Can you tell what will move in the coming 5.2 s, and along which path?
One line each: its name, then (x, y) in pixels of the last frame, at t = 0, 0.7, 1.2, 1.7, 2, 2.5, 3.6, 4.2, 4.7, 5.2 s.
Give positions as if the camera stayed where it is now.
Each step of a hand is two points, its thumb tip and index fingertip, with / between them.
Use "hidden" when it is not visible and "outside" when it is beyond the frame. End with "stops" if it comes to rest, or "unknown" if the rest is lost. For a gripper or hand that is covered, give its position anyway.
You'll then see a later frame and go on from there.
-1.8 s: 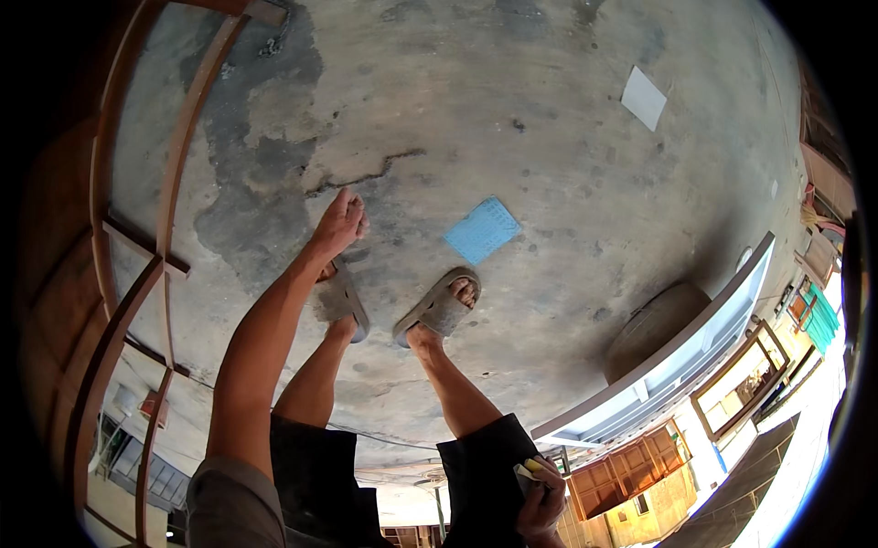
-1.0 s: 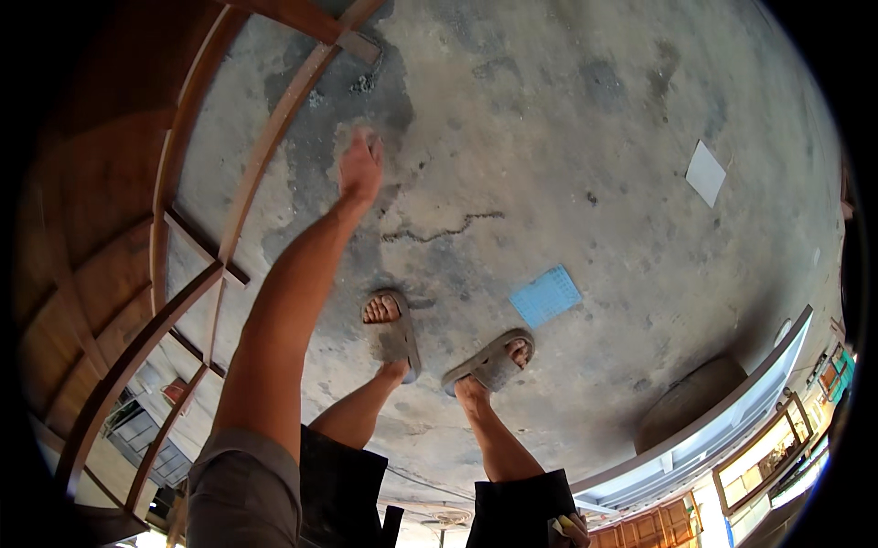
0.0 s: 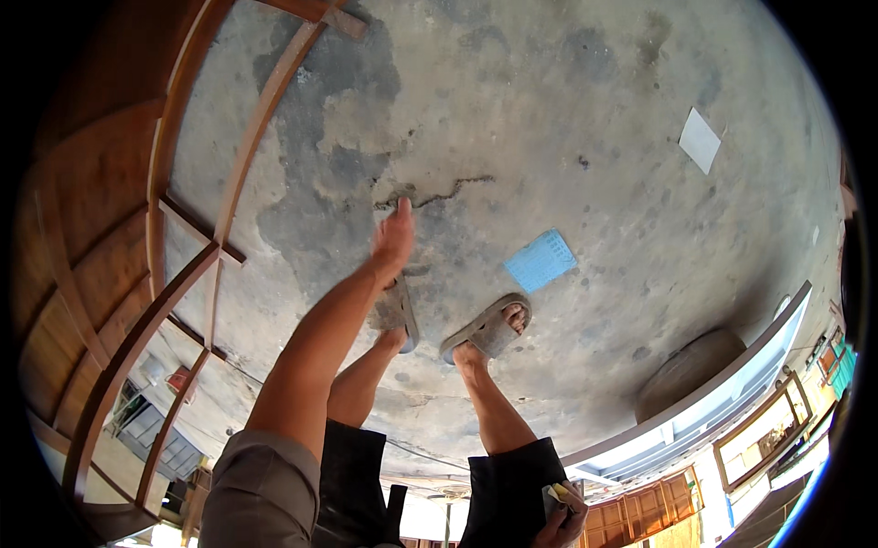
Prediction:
dirty twisted string scraps: (436, 197) (395, 246) (434, 532) outside outside outside (304, 531) (178, 470) (161, 434) (142, 470)
worn folded sandpaper with yellow patch: (558, 497) (546, 498) (523, 484) (583, 505) (546, 521) (313, 521) (199, 449) (221, 454) hidden hidden
left hand: (410, 220)/(405, 208) (410, 261)/(401, 258) (432, 522)/(424, 530) outside outside/(386, 547) outside (303, 524)/(308, 525) (179, 468)/(182, 466) (161, 434)/(163, 430) (144, 476)/(144, 468)
right hand: (562, 506)/(559, 495) (552, 506)/(553, 493) (529, 489)/(529, 478) (591, 509)/(591, 497) (547, 525)/(550, 514) (311, 528)/(303, 517) (198, 453)/(196, 445) (219, 461)/(217, 445) (215, 475)/(213, 465) (198, 457)/(196, 447)

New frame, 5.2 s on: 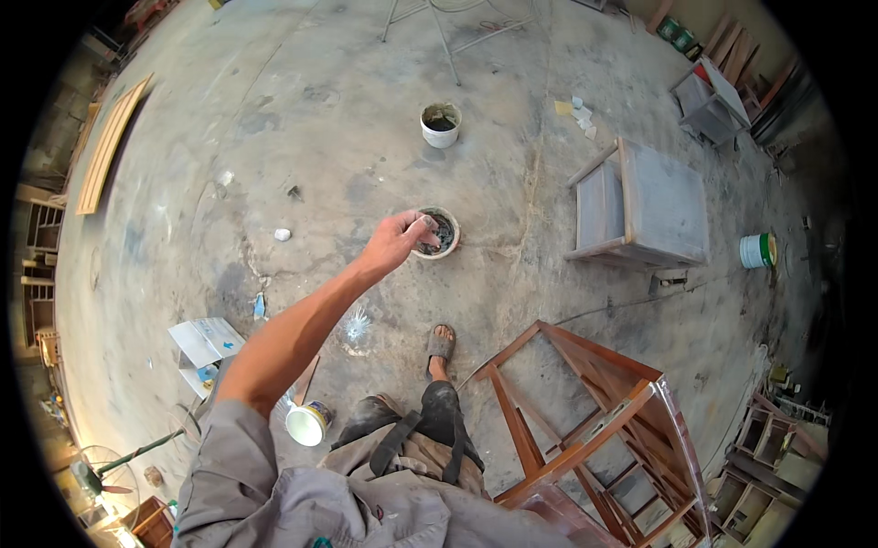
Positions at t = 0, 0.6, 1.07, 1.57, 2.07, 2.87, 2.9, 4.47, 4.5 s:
worn folded sandpaper with yellow patch: hidden hidden (463, 374) (268, 393) (295, 419) outside outside (141, 525) (141, 524)
right hand: (489, 467)/(496, 465) (477, 436)/(485, 431) (459, 375)/(463, 364) (267, 393)/(263, 382) (293, 424)/(287, 411) outside outside (138, 523)/(139, 523) (138, 522)/(138, 522)

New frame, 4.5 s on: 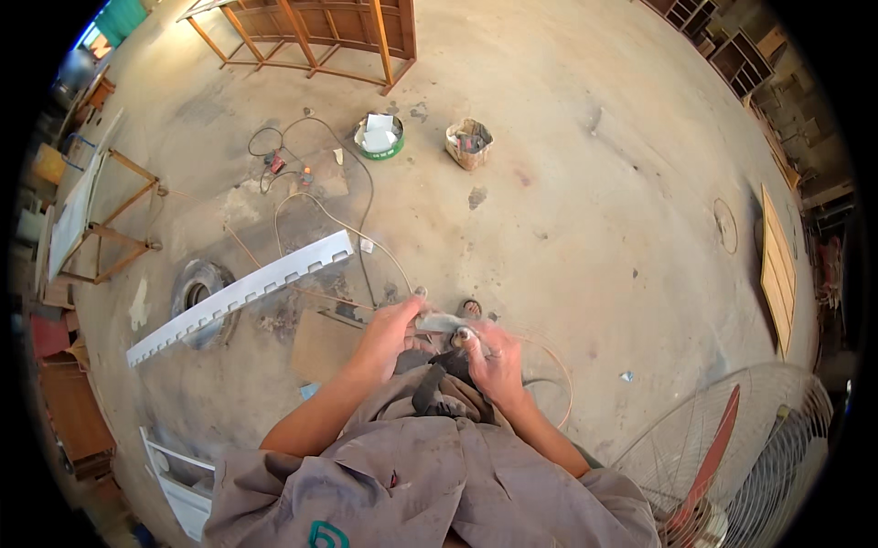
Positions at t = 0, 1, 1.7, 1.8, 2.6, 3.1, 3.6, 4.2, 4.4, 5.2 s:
worn folded sandpaper with yellow patch: (444, 326) (409, 54) outside outside outside outside outside outside outside outside
left hand: (418, 303)/(429, 307) (394, 47)/(396, 48) outside outside outside outside outside outside outside outside
right hand: (462, 333)/(460, 326) (421, 43)/(419, 52) outside outside outside outside outside outside outside outside

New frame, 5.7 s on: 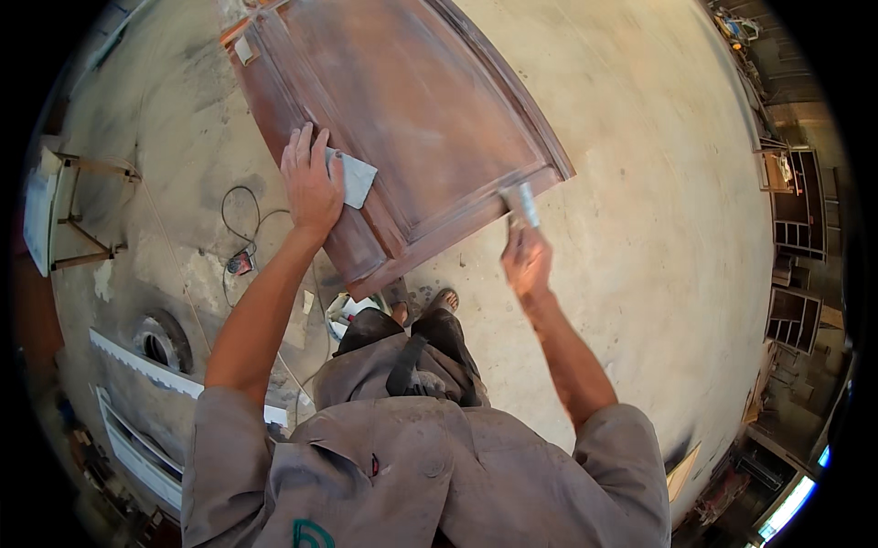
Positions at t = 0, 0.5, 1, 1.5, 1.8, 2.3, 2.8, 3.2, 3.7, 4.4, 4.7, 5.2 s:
worn folded sandpaper with yellow patch: (521, 203) (394, 279) (378, 285) (371, 294) (372, 301) (472, 229) (495, 213) (430, 253) (541, 152) (534, 109) (537, 109) (543, 114)
pale gray sandpaper sheet: (351, 178) (351, 178) (351, 178) (351, 178) (351, 178) (351, 178) (351, 178) (351, 178) (346, 179) (347, 184) (364, 227) (367, 225)
left hand: (334, 159)/(324, 132) (342, 161)/(328, 135) (346, 153)/(328, 127) (347, 153)/(329, 127) (345, 151)/(327, 126) (329, 158)/(315, 133) (329, 159)/(319, 133) (329, 159)/(320, 134) (334, 187)/(316, 180) (331, 210)/(343, 167) (347, 253)/(375, 216) (346, 244)/(381, 214)
right hand: (484, 249)/(482, 225) (419, 303)/(388, 279) (407, 299)/(376, 279) (408, 313)/(372, 295) (400, 324)/(362, 305) (479, 256)/(466, 230) (498, 231)/(498, 200) (444, 278)/(428, 248) (532, 174)/(523, 142) (537, 118)/(533, 122) (541, 116)/(533, 112) (546, 120)/(544, 121)

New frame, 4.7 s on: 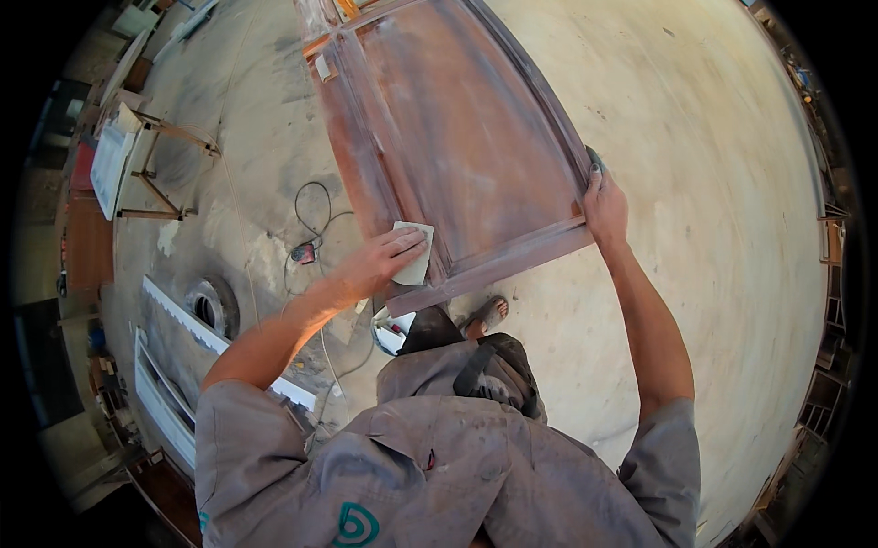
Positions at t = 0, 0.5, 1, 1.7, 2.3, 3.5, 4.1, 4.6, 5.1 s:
pale gray sandpaper sheet: (412, 253) (414, 251) (400, 198) (437, 304) (440, 289) (428, 280) (406, 216) (395, 180) (369, 121)
left hand: (395, 272)/(425, 244) (396, 264)/(430, 244) (398, 216)/(418, 184) (442, 319)/(444, 281) (448, 300)/(440, 264) (433, 294)/(429, 255) (421, 240)/(416, 203) (402, 200)/(407, 168) (379, 142)/(387, 113)
right hand: (596, 169)/(591, 163) (601, 173)/(602, 173) (608, 176)/(607, 172) (606, 169)/(601, 155) (606, 167)/(601, 155) (607, 170)/(603, 162) stops

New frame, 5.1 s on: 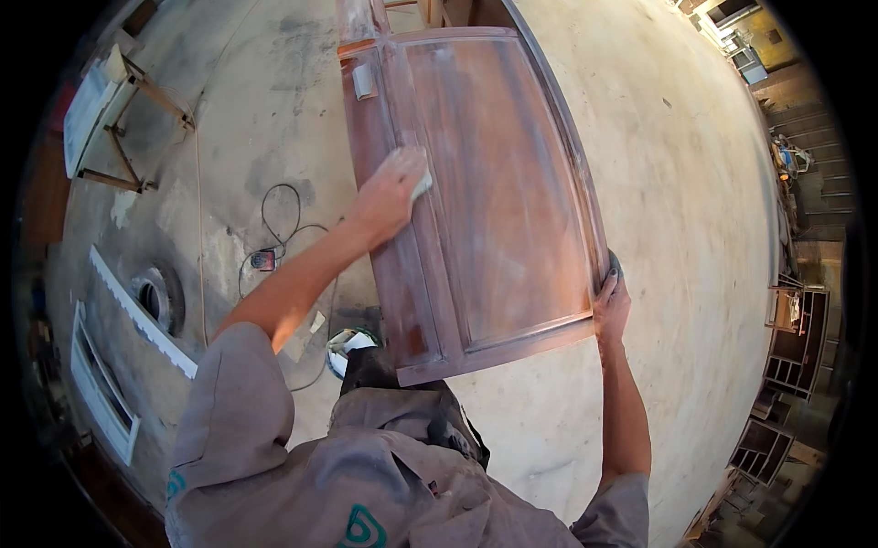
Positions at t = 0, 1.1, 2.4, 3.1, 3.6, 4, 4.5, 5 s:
pale gray sandpaper sheet: (418, 174) (408, 360) (381, 296) (399, 337) (392, 269) (422, 342) (408, 249) (399, 210)
left hand: (409, 189)/(427, 160) (402, 380)/(428, 353) (376, 334)/(401, 316) (388, 349)/(416, 329) (395, 349)/(421, 333) (418, 358)/(430, 331) (414, 283)/(416, 245) (406, 239)/(409, 205)

